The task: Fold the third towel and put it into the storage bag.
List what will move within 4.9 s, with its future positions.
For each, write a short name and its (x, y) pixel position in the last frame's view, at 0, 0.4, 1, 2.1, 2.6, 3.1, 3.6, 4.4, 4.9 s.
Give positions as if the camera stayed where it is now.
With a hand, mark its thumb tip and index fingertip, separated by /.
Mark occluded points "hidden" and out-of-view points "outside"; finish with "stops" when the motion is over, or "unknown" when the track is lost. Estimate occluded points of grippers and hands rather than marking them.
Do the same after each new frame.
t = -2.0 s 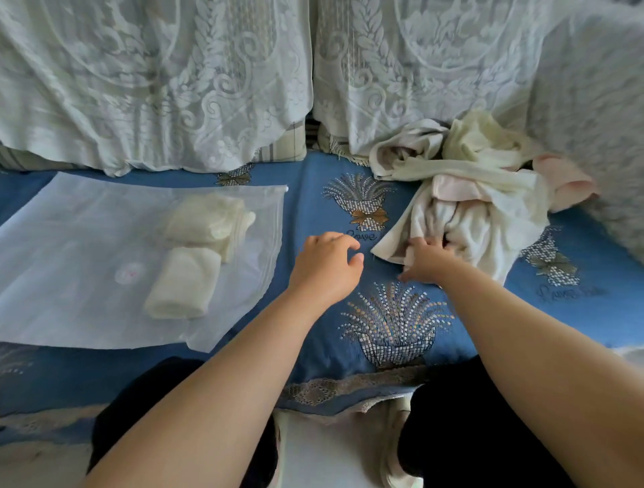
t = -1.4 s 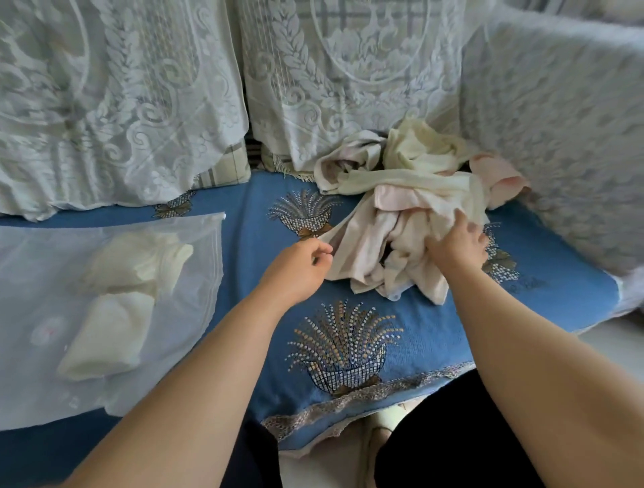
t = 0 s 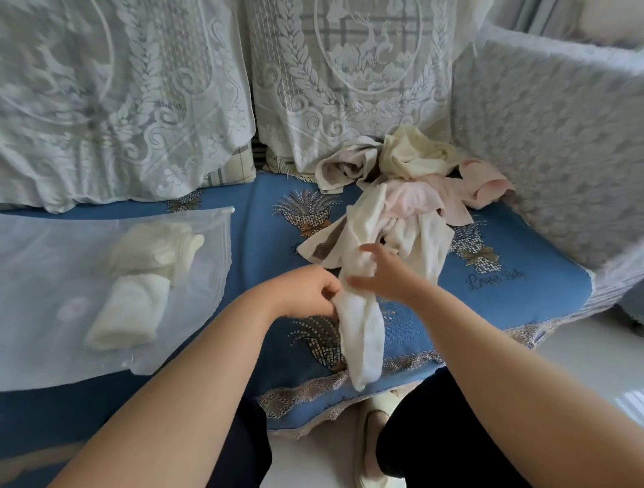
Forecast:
small white towel: (360, 292) (364, 304) (367, 307) (269, 238) (254, 238) (254, 251) (301, 194) (311, 315) (309, 319)
left hand: (338, 312)/(342, 315) (303, 326)/(307, 317) (362, 275)/(358, 281) (250, 173)/(264, 181) (233, 174)/(256, 173) (196, 168)/(213, 171) (210, 165)/(215, 175) (255, 336)/(237, 335) (267, 350)/(260, 349)
right hand: (347, 280)/(363, 250) (403, 259)/(414, 271) (375, 288)/(376, 268) (331, 259)/(322, 279) (312, 262)/(302, 285) (330, 244)/(318, 245) (402, 160)/(400, 161) (366, 330)/(378, 316) (377, 345)/(379, 350)

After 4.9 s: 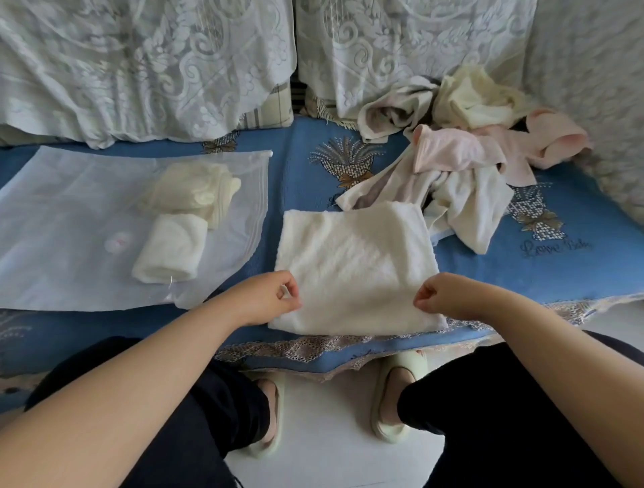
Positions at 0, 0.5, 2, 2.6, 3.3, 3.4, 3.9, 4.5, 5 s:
small white towel: (356, 270) (355, 272) (358, 243) (369, 261) (358, 266) (368, 269) (406, 283) (316, 225) (243, 224)
translucent storage bag: (131, 229) (131, 229) (131, 229) (131, 229) (131, 229) (131, 229) (131, 229) (131, 229) (93, 227)
left hand: (304, 299)/(296, 297) (276, 346)/(283, 302) (301, 223)/(275, 192) (320, 251)/(315, 196) (345, 243)/(322, 229) (371, 237)/(362, 226) (405, 262)/(375, 257) (272, 204)/(267, 211) (193, 263)/(181, 209)
right hand: (416, 305)/(417, 310) (427, 327)/(416, 303) (424, 246)/(442, 237) (337, 266)/(329, 256) (358, 241)/(352, 246) (391, 225)/(374, 245) (415, 282)/(415, 284) (331, 214)/(353, 204) (269, 212)/(265, 189)

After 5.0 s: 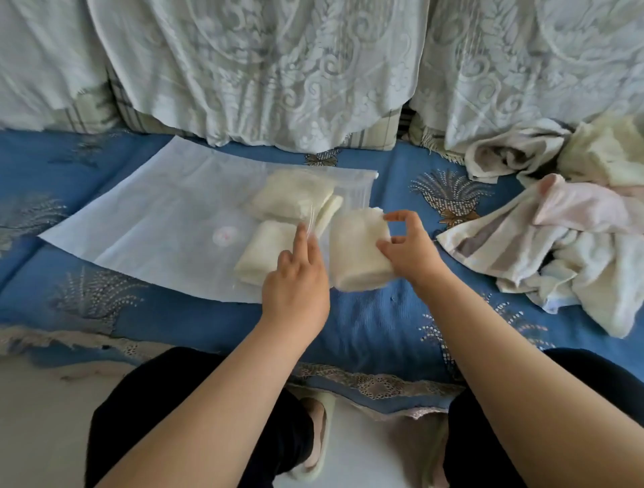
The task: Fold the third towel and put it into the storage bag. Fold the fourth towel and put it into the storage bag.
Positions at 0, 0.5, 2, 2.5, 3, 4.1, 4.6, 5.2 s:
small white towel: (359, 250) (283, 227) (287, 244) stops
pink towel: (589, 205) (589, 205) (589, 205) (619, 218) (622, 230) (483, 329) (449, 303) (416, 295)
translucent storage bag: (221, 223) (216, 228) (297, 239) stops
left hand: (305, 278)/(306, 223) (308, 298)/(309, 232) (517, 260)/(524, 261) (506, 236)/(516, 236) (555, 231)/(515, 203) (515, 268)/(518, 274) (439, 189)/(431, 181) (427, 193)/(435, 189)
right hand: (382, 241)/(383, 218) (305, 241)/(292, 228) (587, 246)/(562, 220) (605, 223)/(604, 216) outside/(640, 190) (521, 294)/(520, 270) (627, 302)/outside (569, 310)/(620, 318)

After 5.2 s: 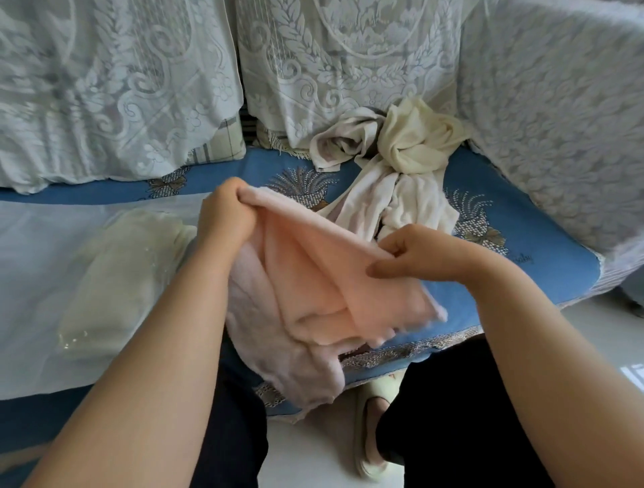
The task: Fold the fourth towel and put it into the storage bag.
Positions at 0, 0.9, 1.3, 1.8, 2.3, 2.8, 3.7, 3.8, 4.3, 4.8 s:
pink towel: (312, 287) (316, 308) (318, 314) (327, 283) (312, 305) (316, 312) (309, 273) (331, 275) (345, 437) (292, 408)
left hand: (242, 198)/(252, 193) (295, 224)/(301, 210) (320, 235)/(311, 202) (293, 195)/(309, 199) (308, 220)/(330, 217) (320, 242)/(326, 248) outside/(112, 3) (92, 25)/(122, 56) (151, 84)/(178, 99) (113, 57)/(141, 64)
right hand: (368, 273)/(398, 268) (318, 235)/(313, 234) (328, 220)/(324, 226) (320, 218)/(311, 197) (313, 220)/(323, 218) (311, 226)/(324, 226) (439, 266)/(477, 282) (502, 226)/(554, 260) unknown

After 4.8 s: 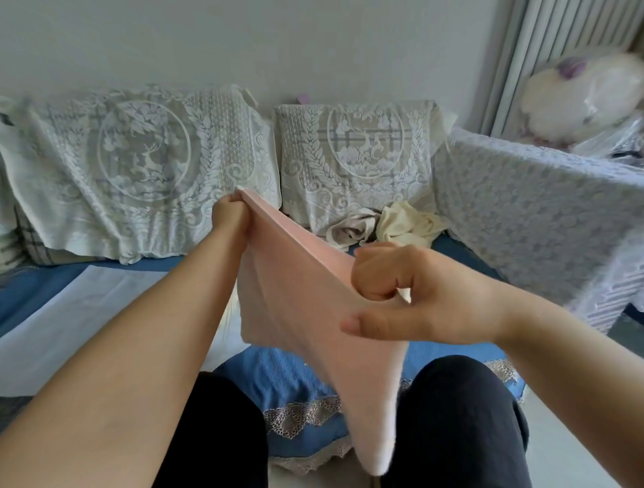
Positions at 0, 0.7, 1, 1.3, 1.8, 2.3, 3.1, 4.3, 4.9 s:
pink towel: (317, 307) (341, 256) (346, 299) (350, 220) (351, 347) (347, 350) (350, 336) (374, 326) (376, 326)
left hand: (240, 195)/(247, 195) (226, 180)/(257, 204) (249, 210)/(245, 229) (246, 196)/(250, 206) (278, 318)/(270, 325) (272, 327)/(264, 329) (298, 322)/(288, 316) (344, 316)/(337, 299) (363, 349)/(357, 320)
right hand: (339, 315)/(406, 294) (444, 206)/(427, 207) (427, 209)/(425, 213) (445, 203)/(442, 209) (421, 302)/(433, 312) (405, 291)/(415, 303) (404, 283)/(416, 287) (344, 342)/(353, 321) (375, 323)/(375, 305)

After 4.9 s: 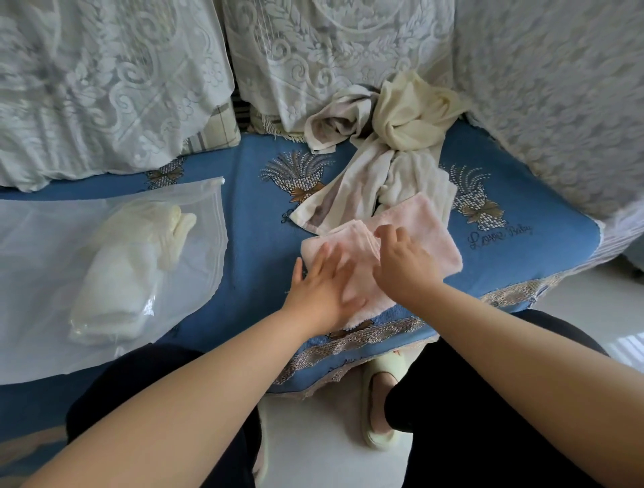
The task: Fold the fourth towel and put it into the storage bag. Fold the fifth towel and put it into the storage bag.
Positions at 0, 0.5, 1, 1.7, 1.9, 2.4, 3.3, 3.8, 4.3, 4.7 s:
pink towel: (377, 257) (367, 255) (360, 257) (297, 228) (263, 259) (216, 238) (138, 253) stops
off-white towel: (418, 179) (418, 179) (418, 179) (418, 179) (418, 179) (418, 179) (418, 179) (418, 179) (418, 179) (415, 192)
translucent storage bag: (96, 280) (96, 280) (96, 280) (96, 280) (96, 280) (41, 283) (39, 287) (69, 279) stops
left hand: (364, 295)/(353, 254) (331, 258)/(311, 240) (341, 267)/(315, 259) (236, 230)/(222, 223) (179, 260)/(144, 231) (121, 265)/(127, 268) (135, 274)/(137, 280) (185, 231)/(187, 232) (309, 217)/(308, 222) (329, 206)/(333, 216)
right hand: (379, 259)/(379, 233) (317, 242)/(331, 242) (367, 235)/(378, 233) (294, 215)/(289, 226) (250, 235)/(248, 242) (215, 230)/(209, 232) (159, 254)/(146, 260) (275, 231)/(271, 227) (349, 216)/(351, 204) (410, 213)/(418, 213)

